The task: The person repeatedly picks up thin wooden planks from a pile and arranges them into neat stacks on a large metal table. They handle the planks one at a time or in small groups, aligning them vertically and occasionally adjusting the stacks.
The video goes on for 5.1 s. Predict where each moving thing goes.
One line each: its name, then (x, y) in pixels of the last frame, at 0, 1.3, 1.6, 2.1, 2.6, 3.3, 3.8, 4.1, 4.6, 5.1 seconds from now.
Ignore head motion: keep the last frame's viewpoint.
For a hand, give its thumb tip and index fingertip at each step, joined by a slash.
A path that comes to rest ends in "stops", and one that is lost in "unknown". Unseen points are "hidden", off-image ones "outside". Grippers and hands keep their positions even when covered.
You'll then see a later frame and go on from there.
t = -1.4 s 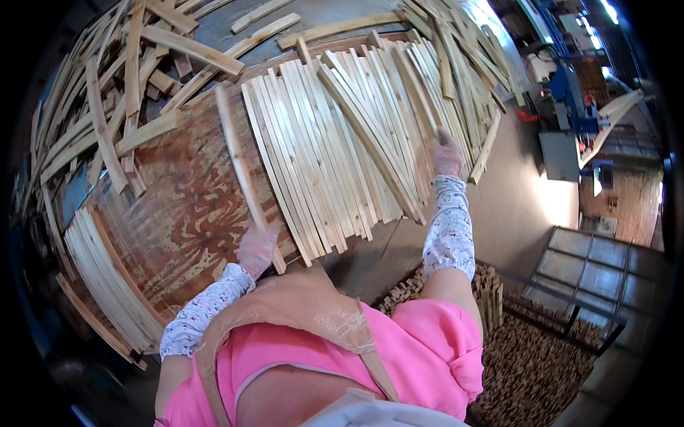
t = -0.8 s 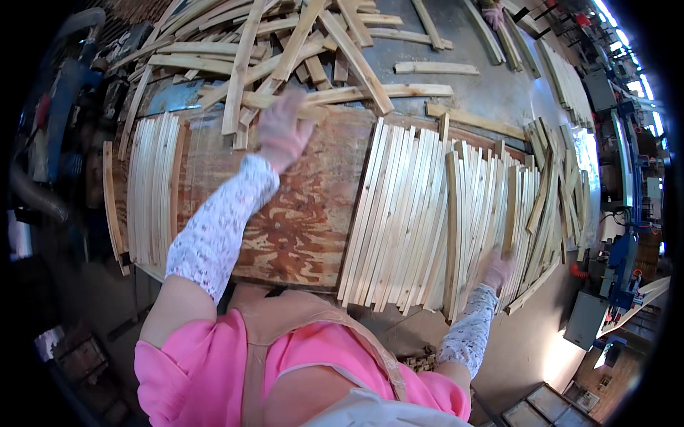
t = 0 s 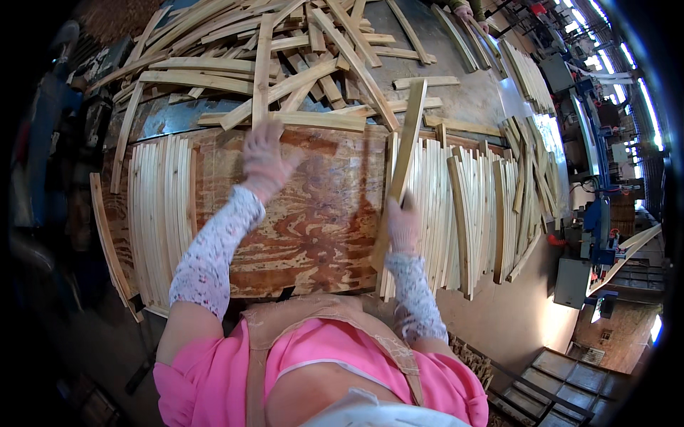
pale wooden plank: (402, 171) (386, 207) (384, 212) (383, 210) hidden hidden hidden hidden hidden hidden
pale wooden plank: (262, 73) (262, 73) (293, 103) (359, 184) (379, 215) (449, 203) (457, 203) (456, 213) stops
pale wooden plank: (283, 120) (283, 120) (283, 120) (283, 120) (282, 139) (307, 113) (374, 218) (374, 218) hidden hidden
pale wooden plank: (358, 66) (358, 66) (358, 66) (358, 66) (358, 66) (358, 66) (358, 66) (358, 66) (385, 111) (366, 181)
left hand: (299, 153)/(275, 116) (300, 185)/(292, 153) (269, 155)/(261, 140) (308, 178)/(309, 187) (308, 120)/(313, 130) (267, 156)/(260, 136) (372, 246)/(357, 226) (382, 162)/(368, 154) (384, 140)/(383, 145) (344, 124)/(338, 113)
right hand: (388, 194)/(396, 185) (378, 208)/(386, 201) (378, 218)/(397, 206) (351, 215)/(362, 198) (382, 236)/(376, 219) (431, 246)/(439, 240) (456, 252)/(476, 241) (457, 253)/(478, 241) (402, 169)/(407, 157) (361, 238)/(374, 222)

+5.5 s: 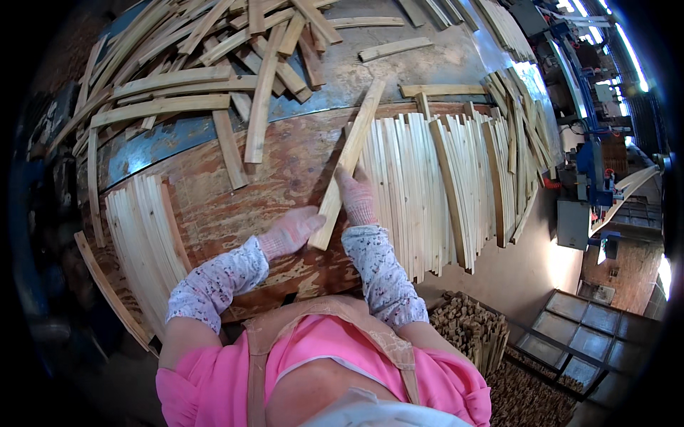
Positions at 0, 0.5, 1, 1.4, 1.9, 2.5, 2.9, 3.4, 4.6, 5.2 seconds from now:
pale wooden plank: (347, 162) (357, 193) (351, 190) hidden hidden hidden hidden hidden hidden hidden
pale wooden plank: (263, 94) (267, 102) (317, 185) (398, 202) (344, 193) (346, 182) (344, 189) hidden hidden hidden
pale wooden plank: (315, 17) (315, 17) (315, 17) (258, 64) (338, 216) (341, 199) hidden hidden hidden hidden
reddish wooden plank: (310, 56) (310, 56) (310, 56) (310, 56) (310, 56) (310, 56) (310, 56) (332, 218) hidden hidden
curved wooden plank: (160, 107) (160, 107) (160, 107) (160, 107) (160, 107) (160, 107) (160, 107) (160, 107) (243, 156) (168, 266)
left hand: (323, 218)/(318, 216) (267, 157)/(262, 136) (253, 149)/(240, 126) (236, 96)/(229, 84) (339, 288)/(323, 255) (274, 168)/(271, 157) (347, 110)/(336, 101) (325, 160)/(311, 146) (274, 249)/(239, 231) (179, 306)/(158, 299)
right hand: (340, 169)/(344, 164) (359, 232)/(373, 218) (311, 194)/(313, 185) (399, 209)/(397, 206) (342, 214)/(344, 204) (347, 235)/(360, 222) (345, 235)/(364, 219) (358, 236)/(377, 217) (276, 225)/(268, 212) (248, 218)/(247, 198)

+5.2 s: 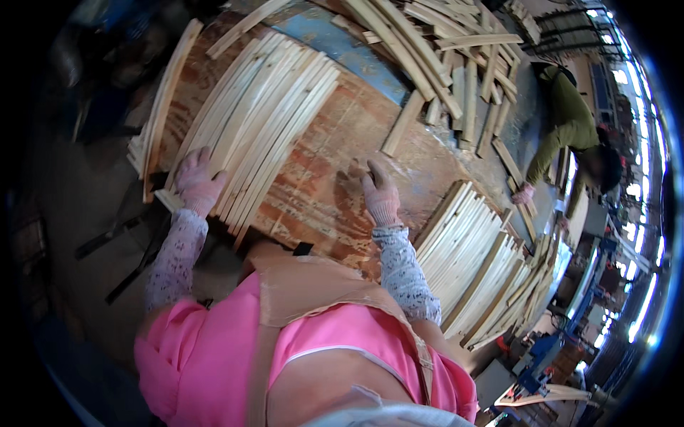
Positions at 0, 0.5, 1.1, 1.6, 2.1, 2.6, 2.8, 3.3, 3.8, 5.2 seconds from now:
pale wooden plank: (393, 45) (393, 45) (355, 60) (381, 163) (407, 218) (411, 234) (415, 231) (415, 231) hidden hidden
pale wooden plank: (422, 56) (416, 39) (395, 38) (419, 145) (443, 239) (482, 272) (475, 279) (475, 279) (475, 279) hidden
tan wooden plank: (404, 122) (404, 122) (404, 122) (404, 122) (404, 122) (404, 122) (404, 122) (405, 156) (398, 189) (405, 222)
pale wooden plank: hidden hidden hidden hidden (473, 122) (473, 122) (473, 122) (473, 122) (446, 97) (473, 271)
reddish wooden plank: hidden hidden hidden hidden hidden hidden hidden (438, 60) (438, 60) (461, 46)
left hand: (222, 174)/(208, 149) (362, 113)/(353, 90) (367, 115)/(360, 114) (367, 225)/(370, 199) (372, 262)/(374, 225) (393, 256)/(397, 231) (404, 179)/(408, 151) (387, 179)/(387, 180) (425, 122)/(410, 103) (446, 84)/(426, 69)
right hand: (364, 176)/(372, 162) (413, 85)/(421, 70) (400, 89)/(416, 74) (375, 223)/(387, 203) (398, 277)/(391, 271) (442, 320)/(451, 321) (438, 323)/(453, 327) (436, 245)/(444, 236) (392, 195)/(394, 192) (454, 298)/(472, 298)

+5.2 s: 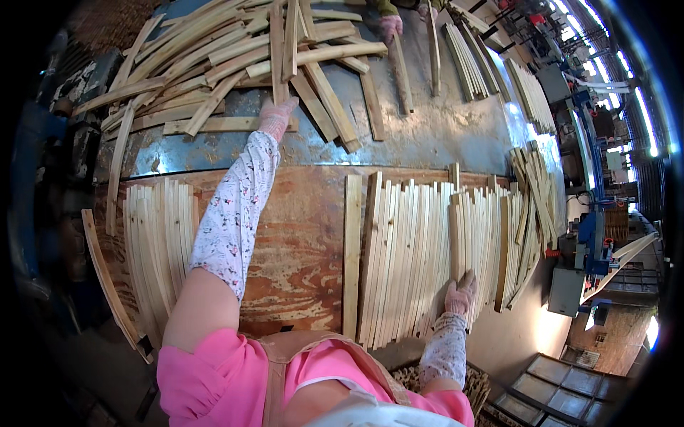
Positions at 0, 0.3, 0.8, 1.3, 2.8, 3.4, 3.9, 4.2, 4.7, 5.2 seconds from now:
pale wooden plank: (458, 246) (456, 261) (456, 261) (456, 261) hidden hidden hidden hidden hidden hidden
reddish wooden plank: (278, 56) (299, 141) (323, 207) (350, 225) hidden hidden hidden hidden hidden hidden
pale wooden plank: (291, 37) (291, 37) (291, 37) (284, 100) (336, 210) hidden hidden hidden hidden hidden
pale wooden plank: (317, 57) (317, 57) (317, 57) (317, 57) (308, 70) (323, 179) (311, 190) (323, 216) (311, 231) (304, 229)
pale wooden plank: hidden hidden hidden hidden (244, 57) (290, 41) (287, 176) (269, 217) (298, 234) (294, 227)
left hand: (295, 101)/(272, 100) (312, 200)/(321, 208) (298, 85)/(281, 60) (285, 167)/(283, 153) (287, 125)/(279, 129) (245, 78)/(240, 45) (251, 218)/(257, 218) (268, 260)/(263, 244) (297, 287)/(287, 265) (292, 280)/(274, 250)
right hand: (455, 281)/(474, 270) (381, 227)/(384, 213) (317, 261)/(317, 257) (343, 278)/(356, 268) (323, 212)/(326, 200) (301, 219)/(310, 215) (287, 206)/(289, 197) (297, 253)/(315, 234) (293, 298)/(306, 275) (311, 317)/(305, 298)

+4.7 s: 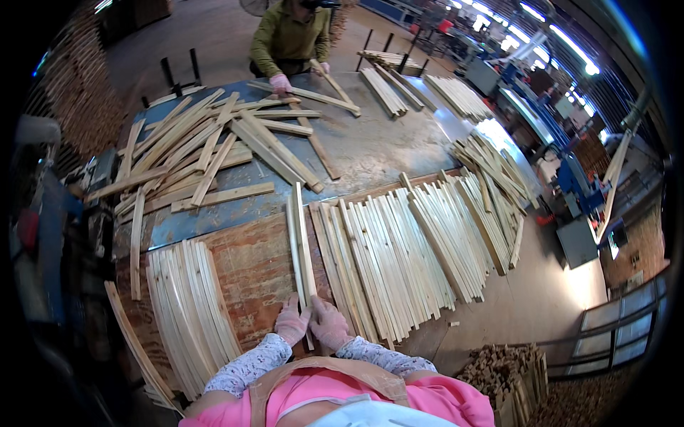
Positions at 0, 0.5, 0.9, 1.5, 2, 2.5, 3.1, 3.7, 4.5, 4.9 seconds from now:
pale wooden plank: (306, 256) (300, 256) (311, 265) (338, 261) hidden hidden hidden hidden hidden hidden
pale wooden plank: (296, 262) (291, 256) (304, 267) (332, 265) hidden hidden hidden hidden hidden hidden
small bunch of wooden planks: (276, 149) (276, 149) (276, 149) (276, 149) (267, 146) (272, 223) (281, 284) (286, 278) (331, 280) (329, 277)
pale wooden plank: hidden hidden hidden hidden hidden hidden hidden hidden (410, 251) (426, 232)
left hand: (309, 308)/(295, 295) (304, 306)/(282, 283) (326, 309)/(310, 295) (313, 193)/(287, 182) (286, 174)/(269, 154) (266, 254)/(281, 249) (286, 309)/(292, 304) (303, 307)/(298, 300) (348, 335)/(330, 324) (270, 249)/(265, 236)
right hand: (309, 320)/(313, 298) (329, 331)/(319, 315) (350, 317)/(343, 302) (343, 294)/(338, 275) (342, 297)/(340, 277) (321, 275)/(321, 264) (302, 303)/(300, 298) (326, 310)/(333, 298) (420, 274)/(412, 275) (451, 273)/(456, 265)

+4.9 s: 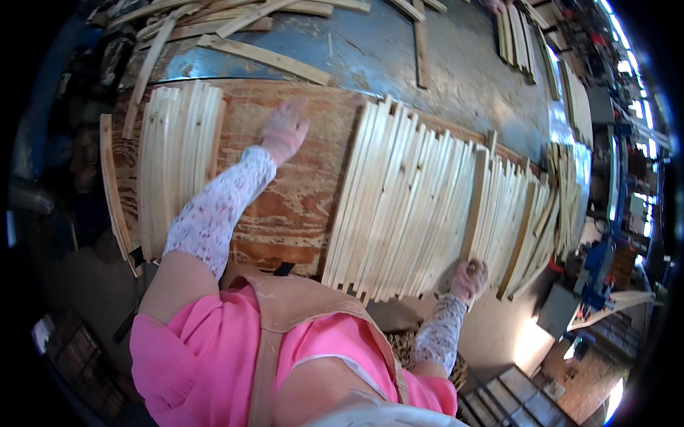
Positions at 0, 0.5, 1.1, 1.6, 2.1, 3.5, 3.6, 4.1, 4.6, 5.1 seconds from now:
pale wooden plank: (476, 211) (472, 226) (472, 226) (472, 226) hidden hidden hidden hidden hidden hidden
pale wooden plank: (265, 59) (310, 32) (344, 154) (341, 167) hidden hidden hidden hidden hidden hidden
pale wooden plank: (254, 15) (254, 15) (254, 15) (321, 72) (340, 124) (369, 163) hidden hidden hidden hidden
pale wooden plank: (145, 73) (145, 73) (145, 73) (145, 73) (164, 48) (356, 163) (356, 165) (358, 143) stops
pale wooden plank: hidden hidden hidden hidden hidden outside outside (297, 58) (313, 70) (316, 70)
curved wooden plank: (167, 3) (167, 3) (167, 3) (167, 3) (167, 3) (167, 3) (167, 3) (167, 3) (170, 5) (196, 1)
left hand: (306, 125)/(309, 107) (314, 40)/(317, 23) (288, 44)/(279, 23) (292, 116)/(296, 130) (164, 78)/(152, 72) (208, 22)/(196, 15) (217, 32)/(207, 29) (251, 87)/(258, 82) outside (221, 27)/(197, 19)
right hand: (465, 268)/(475, 264) (435, 217)/(451, 207) (334, 177)/(349, 165) (315, 107)/(319, 104) (338, 158)/(351, 153) (336, 193)/(359, 173) (340, 194)/(363, 174) (280, 100)/(284, 99) (301, 128)/(310, 121) (307, 127)/(313, 119)

